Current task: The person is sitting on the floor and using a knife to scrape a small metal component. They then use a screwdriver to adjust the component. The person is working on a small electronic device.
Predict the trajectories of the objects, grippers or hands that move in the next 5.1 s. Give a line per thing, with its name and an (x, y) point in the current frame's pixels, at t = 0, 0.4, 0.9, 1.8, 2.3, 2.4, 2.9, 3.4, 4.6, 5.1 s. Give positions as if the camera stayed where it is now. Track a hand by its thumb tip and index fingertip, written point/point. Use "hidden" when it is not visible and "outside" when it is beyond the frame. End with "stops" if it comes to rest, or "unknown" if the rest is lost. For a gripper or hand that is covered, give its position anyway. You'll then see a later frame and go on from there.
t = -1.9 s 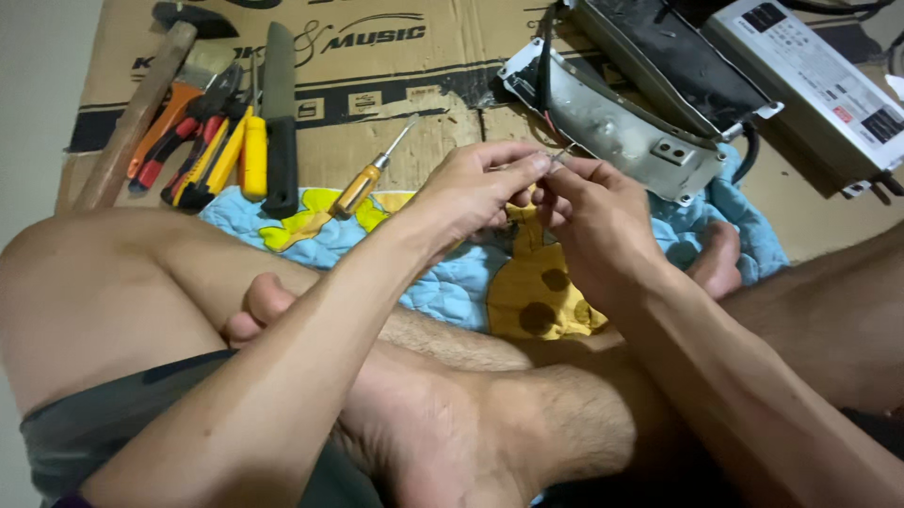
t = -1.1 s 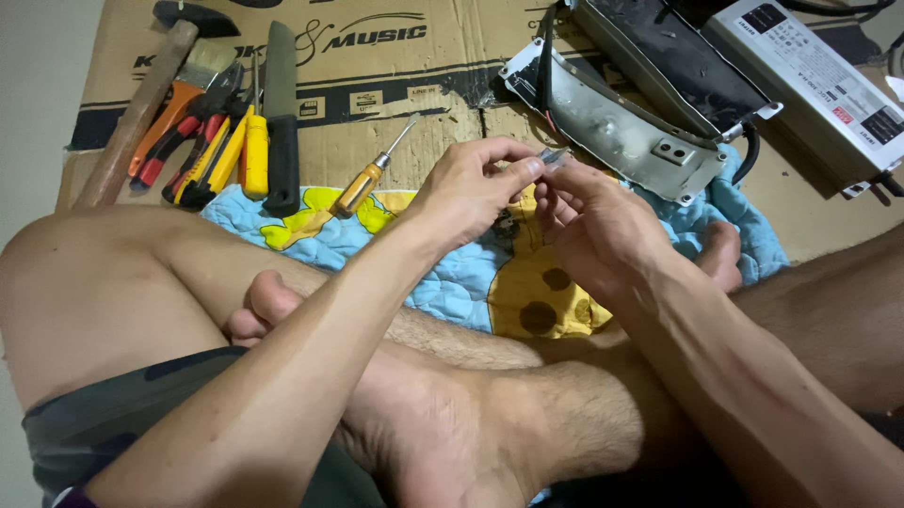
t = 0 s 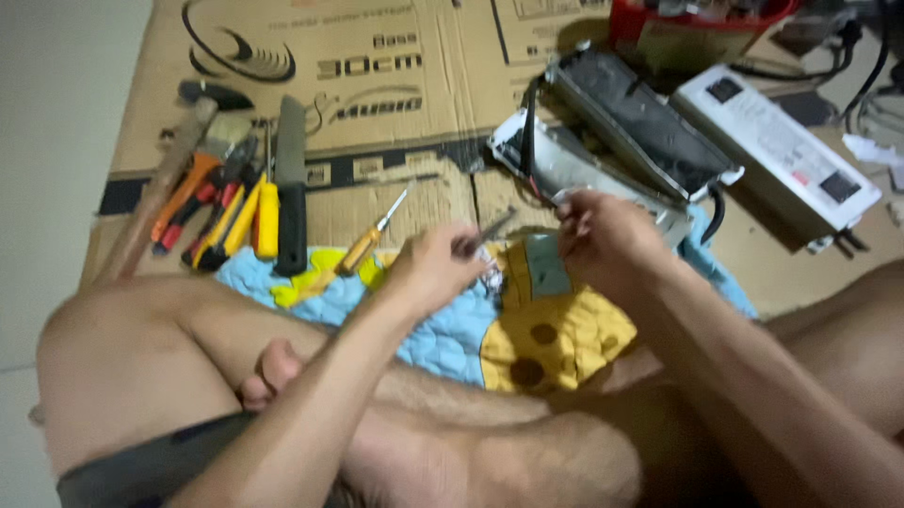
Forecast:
yellow-handled knife: (483, 236) (467, 241) (454, 206) (460, 233) (451, 250) (454, 249) (451, 254) (451, 252) (450, 259) (444, 257)
small silver metal component: (490, 275) (490, 275) (467, 246) (480, 265) (484, 258) stops
left hand: (488, 283)/(481, 256) (459, 255)/(460, 286) (440, 224)/(448, 231) (443, 245)/(422, 280) (440, 251)/(420, 276) (443, 252)/(426, 275) (447, 270)/(431, 301) (443, 258)/(418, 279) (437, 260)/(408, 285) (423, 257)/(396, 283)
right hand: (566, 200)/(573, 202) (701, 2)/(661, 35) (477, 290)/(496, 261) (491, 276)/(491, 282) (499, 268)/(494, 279) stops

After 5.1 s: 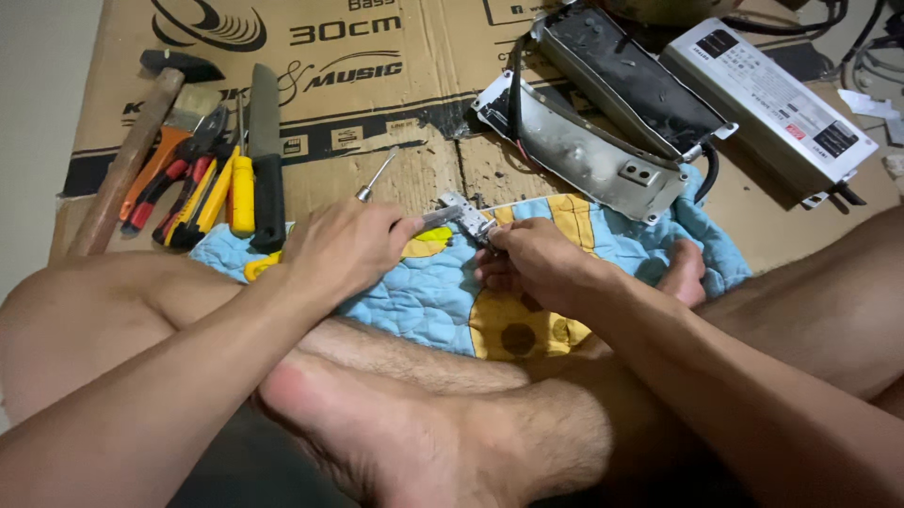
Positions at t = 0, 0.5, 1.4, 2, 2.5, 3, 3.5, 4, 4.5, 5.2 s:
yellow-handled knife: (434, 219) (436, 226) (431, 218) (438, 221) (448, 221) (454, 219) (458, 216) (456, 209) (454, 199) (462, 213)
small silver metal component: (470, 219) (471, 217) (471, 216) (473, 214) (468, 215) (462, 188) (461, 189) (456, 192) (461, 184) (462, 181)
left hand: (412, 218)/(384, 246) (421, 225)/(394, 248) (419, 222)/(394, 239) (425, 223)/(394, 247) (437, 227)/(416, 251) (443, 216)/(426, 256) (446, 218)/(418, 240) (444, 212)/(416, 234) (441, 200)/(414, 228) (446, 219)/(423, 235)
right hand: (488, 229)/(483, 242) (488, 231)/(482, 241) (488, 231)/(482, 245) (489, 230)/(483, 242) (485, 235)/(480, 238) (484, 216)/(480, 213) (486, 215)/(479, 214) (484, 216)/(476, 214) (482, 214)/(476, 212) (487, 210)/(485, 213)

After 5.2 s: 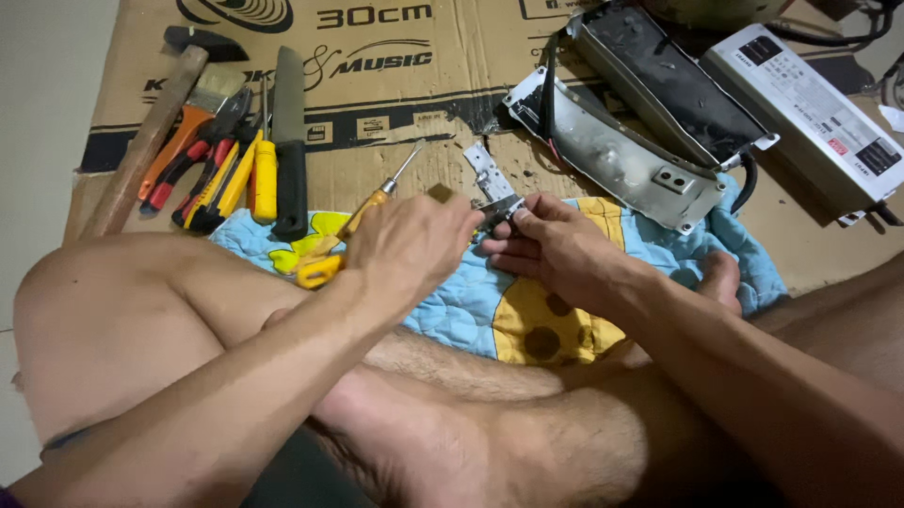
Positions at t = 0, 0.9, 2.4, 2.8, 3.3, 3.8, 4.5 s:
yellow-handled knife: (492, 213) (483, 210) (385, 173) (385, 181) (386, 183) (380, 182) (334, 245)
small silver metal component: (492, 179) (486, 190) (522, 214) (525, 213) (526, 214) (521, 212) (503, 218)
left hand: (476, 218)/(450, 233) (468, 214)/(445, 229) (501, 206)/(479, 209) (506, 213)/(486, 213) (504, 192)/(484, 201) (499, 192)/(477, 202) (469, 196)/(450, 218)
right hand: (515, 210)/(513, 214) (510, 211)/(506, 213) (538, 230)/(548, 206) (540, 227)/(546, 203) (540, 227)/(546, 205) (538, 226)/(546, 204) (555, 235)/(537, 205)

